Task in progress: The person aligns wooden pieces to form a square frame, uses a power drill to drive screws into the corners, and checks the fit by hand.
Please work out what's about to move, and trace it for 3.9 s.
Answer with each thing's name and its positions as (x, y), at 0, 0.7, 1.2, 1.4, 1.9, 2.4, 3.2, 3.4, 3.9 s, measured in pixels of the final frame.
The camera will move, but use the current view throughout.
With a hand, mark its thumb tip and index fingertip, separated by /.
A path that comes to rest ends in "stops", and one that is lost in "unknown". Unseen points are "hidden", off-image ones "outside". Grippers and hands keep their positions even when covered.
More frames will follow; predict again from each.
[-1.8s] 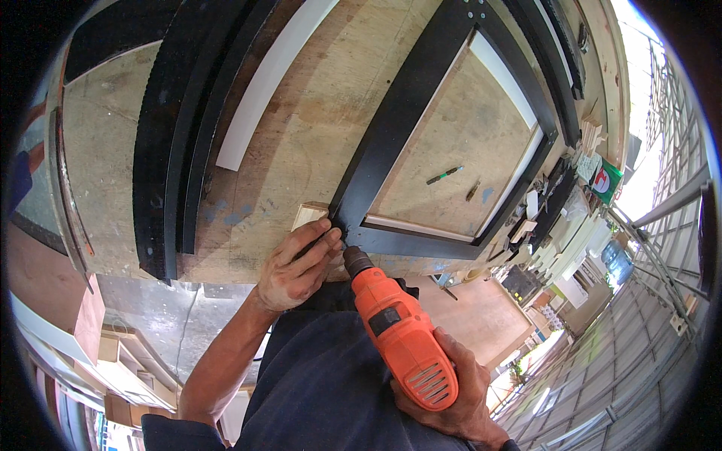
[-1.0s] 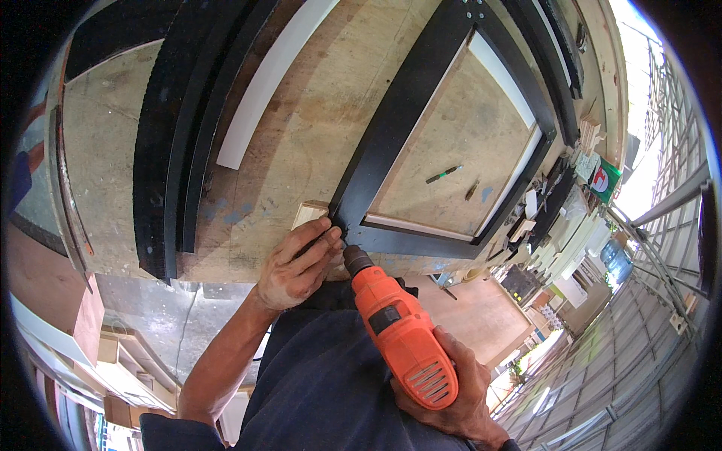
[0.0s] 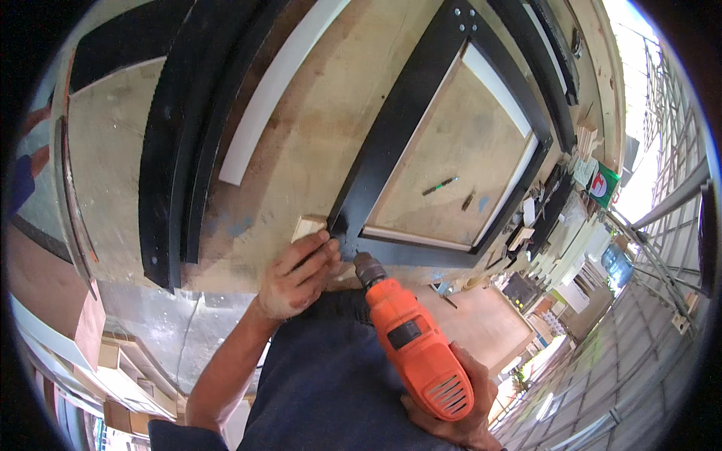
orange power drill: (413, 341) (426, 339) (411, 334) (410, 331) (410, 329) (407, 327) stops
thin drill bit: (355, 251) hidden hidden hidden hidden hidden (346, 236) stops
right hand: (404, 400)/(455, 345) (414, 397)/(466, 342) (405, 394)/(451, 334) (403, 392)/(451, 330) stops

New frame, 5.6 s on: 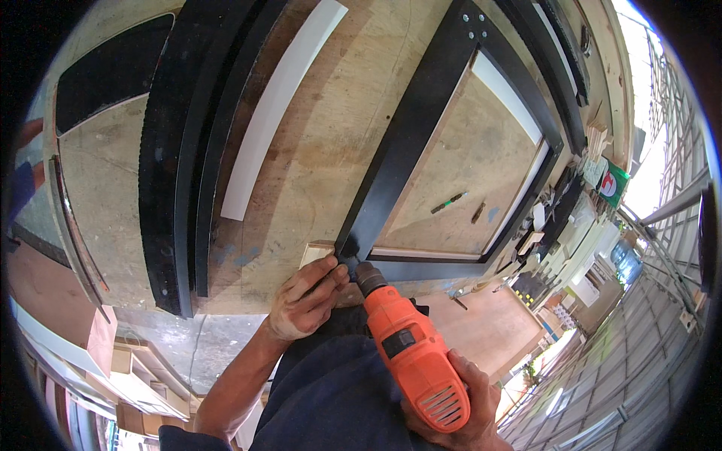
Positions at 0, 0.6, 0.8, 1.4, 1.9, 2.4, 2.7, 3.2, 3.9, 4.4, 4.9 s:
thin drill bit: (355, 259) (355, 259) (356, 258) (356, 259) (356, 258) (356, 258) (357, 259) hidden hidden (342, 267) (343, 267)

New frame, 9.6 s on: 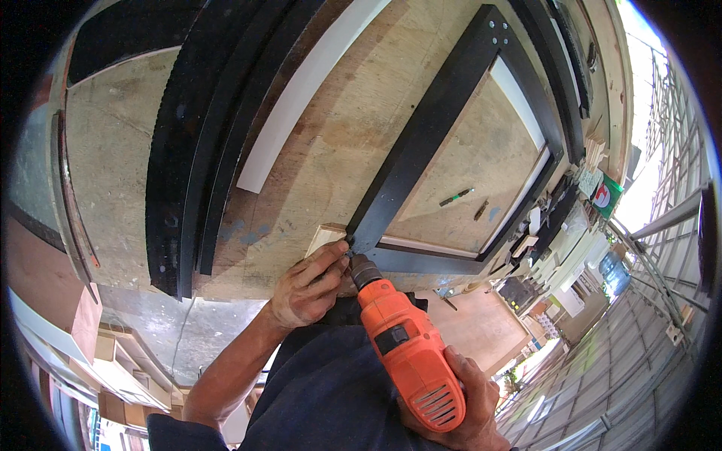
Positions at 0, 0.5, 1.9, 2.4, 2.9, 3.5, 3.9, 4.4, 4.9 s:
orange power drill: (406, 347) (407, 345) (424, 360) (470, 343) (462, 339) (449, 332) (458, 320) (462, 314) (453, 310)
thin drill bit: (351, 253) (350, 252) (376, 294) (466, 287) (465, 290) (476, 272) (484, 257) (478, 224) (469, 190)
left hand: (337, 282)/(340, 274) (336, 283)/(340, 274) (383, 332)/(378, 312) (492, 305)/(484, 319) (488, 310)/(480, 324) (488, 296)/(471, 315) (500, 286)/(490, 301) (514, 274)/(500, 282) (502, 257)/(490, 270)
right hand: (405, 393)/(451, 350) (402, 401)/(451, 348) (416, 409)/(439, 413) (440, 367)/(479, 332) (441, 352)/(466, 323) (434, 325)/(465, 311) (433, 319)/(472, 302) (430, 319)/(468, 298) (427, 317)/(463, 298)

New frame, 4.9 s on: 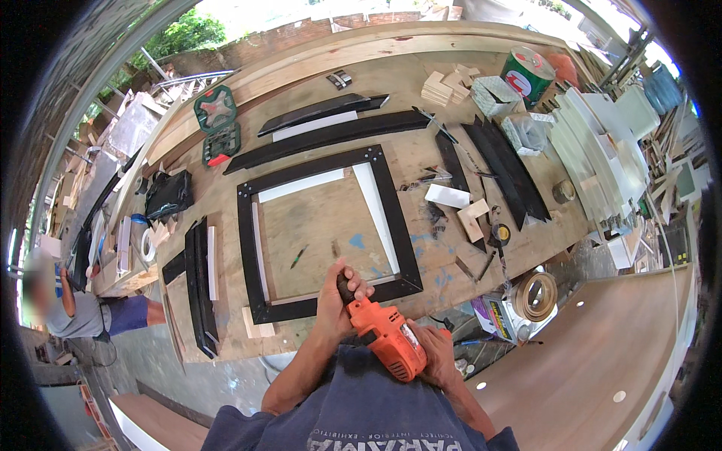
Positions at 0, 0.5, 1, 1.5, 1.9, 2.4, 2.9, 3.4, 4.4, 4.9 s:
orange power drill: (384, 334) (385, 331) (396, 327) (391, 334) (397, 334) (406, 342) (416, 340) (416, 340) stops
brass countersink bit: (335, 249) (335, 249) (340, 249) (346, 248) (353, 260) (359, 270) (370, 270) (374, 272) (371, 278) (381, 282)
left hand: (339, 259)/(346, 276) (317, 233)/(316, 240) (327, 257)/(338, 252) (331, 237)/(340, 224) (338, 252)/(354, 247) (340, 257)/(366, 275) (351, 259)/(379, 276) (354, 260)/(381, 279) (350, 270)/(381, 287) (365, 259)/(388, 286)
right hand: (402, 361)/(409, 320) (403, 362)/(412, 320) (408, 360)/(423, 320) (403, 362)/(421, 328) (409, 358)/(427, 327) (415, 358)/(433, 320) (419, 354)/(435, 315) (420, 353)/(435, 317) stops

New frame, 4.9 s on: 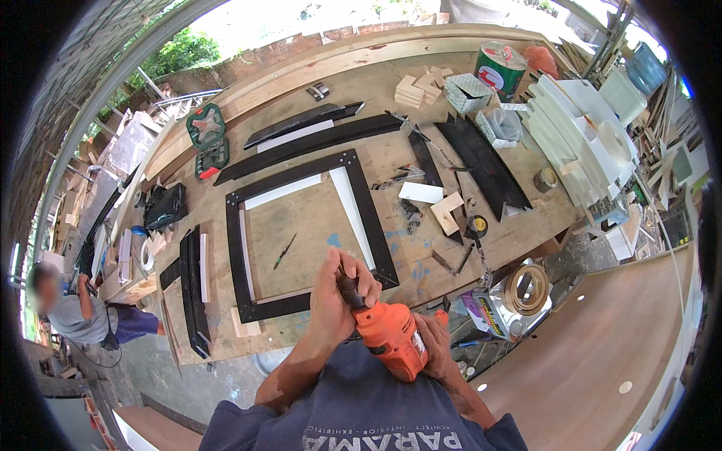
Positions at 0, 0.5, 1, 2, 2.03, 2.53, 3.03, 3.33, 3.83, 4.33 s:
orange power drill: (388, 336) (389, 331) (391, 332) (480, 327) (483, 326) (498, 340) (477, 351) (447, 344) (453, 339) (446, 342)
brass countersink bit: (341, 268) (344, 261) (343, 261) (479, 238) (484, 238) (493, 254) (449, 270) (405, 285) (411, 290) (407, 294)
left hand: (326, 248)/(349, 273) (367, 270)/(376, 291) (384, 278)/(367, 296) (449, 436)/(457, 426) (461, 437)/(465, 430) (390, 295)/(393, 240) (372, 306)/(390, 256) (379, 307)/(394, 262) (383, 305)/(399, 273) (387, 305)/(400, 287)
right hand: (403, 347)/(411, 314) (405, 346)/(415, 313) (407, 347)/(415, 314) (457, 356)/(479, 333) (454, 356)/(481, 335) (468, 369)/(482, 353) (449, 394)/(468, 367) (447, 382)/(474, 339) (461, 374)/(478, 337) (456, 379)/(472, 341)

